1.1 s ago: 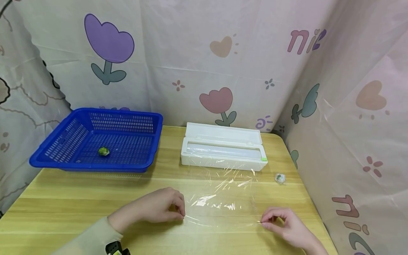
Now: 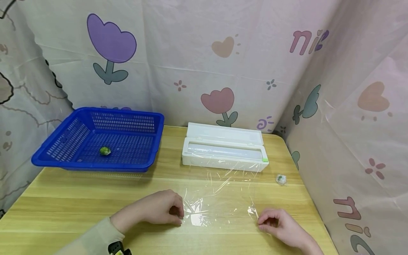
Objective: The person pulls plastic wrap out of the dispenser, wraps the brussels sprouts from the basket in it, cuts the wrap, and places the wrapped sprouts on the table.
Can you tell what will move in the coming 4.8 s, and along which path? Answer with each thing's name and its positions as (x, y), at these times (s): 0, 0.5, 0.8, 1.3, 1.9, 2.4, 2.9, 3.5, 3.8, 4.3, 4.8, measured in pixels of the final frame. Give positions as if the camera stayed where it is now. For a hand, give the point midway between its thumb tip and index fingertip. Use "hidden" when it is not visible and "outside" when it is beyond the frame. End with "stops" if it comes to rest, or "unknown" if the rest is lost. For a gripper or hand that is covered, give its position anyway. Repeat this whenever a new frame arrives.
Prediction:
green brussels sprout: (105, 151) (105, 151) (105, 151) (105, 151) (105, 151) (105, 151) (105, 151) (106, 151) (106, 151) (105, 149) (103, 139)
left hand: (176, 225) (176, 219) (176, 210) (174, 199) (144, 165) (115, 140) (101, 143) (99, 152) (100, 153) (100, 152) (98, 141)
right hand: (257, 231) (257, 224) (258, 218) (257, 214) (254, 227) stops

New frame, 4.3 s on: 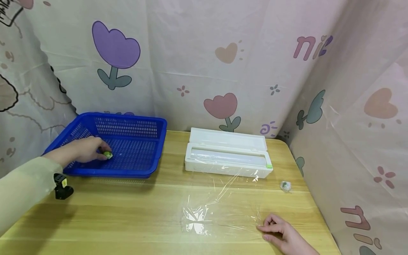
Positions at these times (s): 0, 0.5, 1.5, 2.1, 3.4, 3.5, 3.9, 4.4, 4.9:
green brussels sprout: (108, 154) (106, 145) (139, 143) (173, 166) (223, 220) (223, 220) (223, 220) (224, 223) (224, 223)
left hand: (102, 157) (101, 146) (134, 145) (169, 169) (221, 227) (221, 227) (221, 223) (201, 227) (180, 231)

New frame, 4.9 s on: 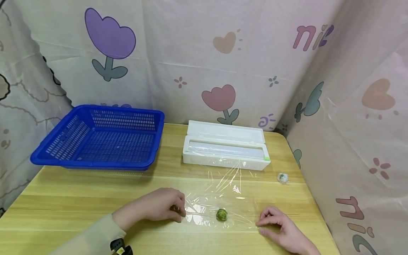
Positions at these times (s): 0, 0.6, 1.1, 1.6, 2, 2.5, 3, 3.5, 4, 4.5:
green brussels sprout: (222, 215) (222, 215) (223, 209) (226, 201) stops
left hand: (178, 223) (176, 215) (176, 213) (179, 205) (181, 199) (180, 199) (180, 200) (180, 199) (178, 198) (177, 196)
right hand: (256, 232) (256, 231) (259, 223) (258, 213) (257, 206) (255, 206) (255, 207) (258, 206) (259, 205) (262, 204)

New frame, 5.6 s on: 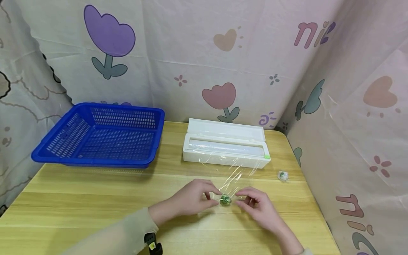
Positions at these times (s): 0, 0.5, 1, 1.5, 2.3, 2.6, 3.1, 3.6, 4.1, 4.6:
clear plastic wrap sheet: (224, 185) (226, 181) (225, 179) (225, 177) (225, 174) (225, 173) (224, 172) stops
green brussels sprout: (226, 200) (226, 200) (226, 196) (226, 193) (223, 188) (224, 187) (223, 184) (223, 182) (224, 178) (223, 177)
left hand: (217, 202) (223, 204) (222, 200) (221, 195) (222, 193) (221, 190) (221, 188) (220, 185) (221, 180) (222, 180)
right hand: (233, 202) (223, 204) (223, 200) (222, 197) (221, 191) (221, 190) (221, 187) (220, 184) (220, 181) (220, 179)

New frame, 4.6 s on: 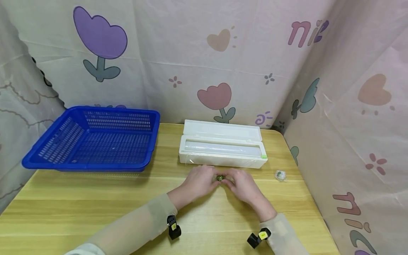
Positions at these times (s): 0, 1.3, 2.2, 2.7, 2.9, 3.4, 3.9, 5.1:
clear plastic wrap sheet: (221, 170) (221, 169) (221, 170) (222, 172) (238, 184) stops
left hand: (219, 181) (217, 176) (217, 177) (210, 176) (207, 175) (210, 180) (215, 184) (245, 178)
right hand: (217, 180) (217, 176) (217, 177) (223, 174) (227, 173) (245, 163) (258, 154) (256, 153)

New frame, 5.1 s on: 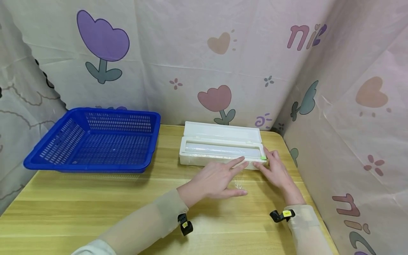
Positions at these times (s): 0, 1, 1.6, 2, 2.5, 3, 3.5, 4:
left hand: (245, 178) (261, 167) (268, 169) (267, 169) (267, 169) (265, 171) (262, 171) (258, 173)

